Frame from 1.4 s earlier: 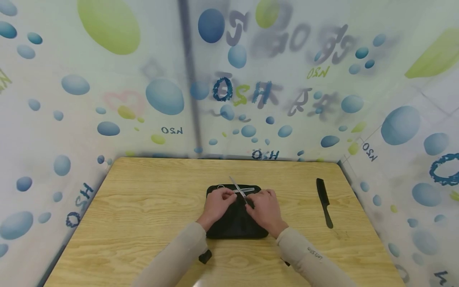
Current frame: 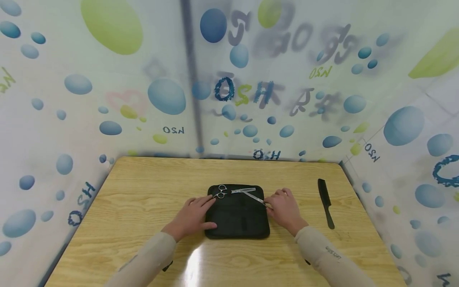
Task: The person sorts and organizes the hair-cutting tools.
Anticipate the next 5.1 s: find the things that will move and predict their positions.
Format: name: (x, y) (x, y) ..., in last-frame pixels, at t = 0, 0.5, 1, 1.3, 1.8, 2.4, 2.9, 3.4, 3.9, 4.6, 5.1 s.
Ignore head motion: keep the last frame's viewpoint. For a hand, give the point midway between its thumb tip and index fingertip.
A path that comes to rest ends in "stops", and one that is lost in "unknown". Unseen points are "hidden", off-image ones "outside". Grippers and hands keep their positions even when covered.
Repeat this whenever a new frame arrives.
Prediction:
silver straight-blade hair scissors: (262, 202) (265, 203) (267, 204) (267, 203) (265, 202) (256, 201) (256, 201) (255, 201) (254, 200) (253, 200) (249, 200)
right hand: (262, 205) (266, 205) (269, 205) (269, 204) (264, 201) (258, 201) (259, 200) (258, 200) (257, 200) (256, 199) (253, 199)

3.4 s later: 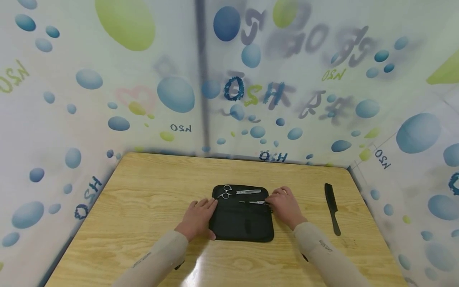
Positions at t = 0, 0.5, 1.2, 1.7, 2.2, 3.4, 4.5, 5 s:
silver straight-blade hair scissors: (260, 203) (259, 202) (258, 202) (255, 202) (253, 202) (251, 202) (244, 203) (242, 203)
right hand: (264, 202) (262, 202) (262, 201) (258, 201) (257, 201) (254, 201) (248, 201) (247, 201)

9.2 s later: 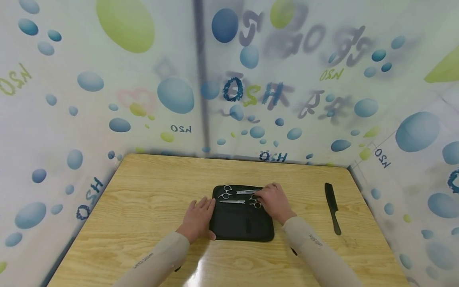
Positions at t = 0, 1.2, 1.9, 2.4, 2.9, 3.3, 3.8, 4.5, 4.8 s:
black comb with handle: (333, 208) (333, 208) (333, 208) (333, 208) (332, 208) (332, 209) (327, 208) (324, 207) (321, 206)
left hand: (211, 219) (212, 219) (211, 218) (204, 210) (203, 208) stops
right hand: (253, 197) (268, 199) (289, 199) (319, 205) (333, 215) (332, 217) (331, 219) stops

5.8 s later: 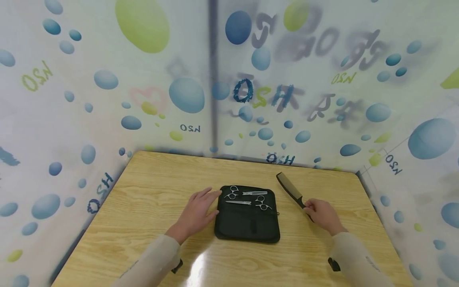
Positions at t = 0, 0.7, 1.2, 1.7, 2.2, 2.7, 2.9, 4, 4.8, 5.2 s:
black comb with handle: (298, 200) (273, 200) (258, 206) (246, 210) (242, 213) (240, 215) (240, 215) (227, 221) stops
left hand: (216, 202) (226, 205) (231, 206) (234, 209) (235, 214) (235, 215) (234, 216) (212, 217) (213, 221) (215, 221)
right hand: (301, 209) (279, 210) (268, 211) (257, 217) (253, 219) (252, 220) (251, 220) (270, 215) (269, 222) (269, 222)

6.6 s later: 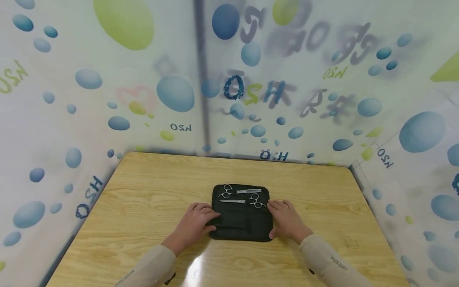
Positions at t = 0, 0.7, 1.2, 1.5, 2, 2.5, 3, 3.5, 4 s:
black comb with handle: (223, 226) (225, 226) (226, 226) (227, 226) (234, 224) (238, 224) stops

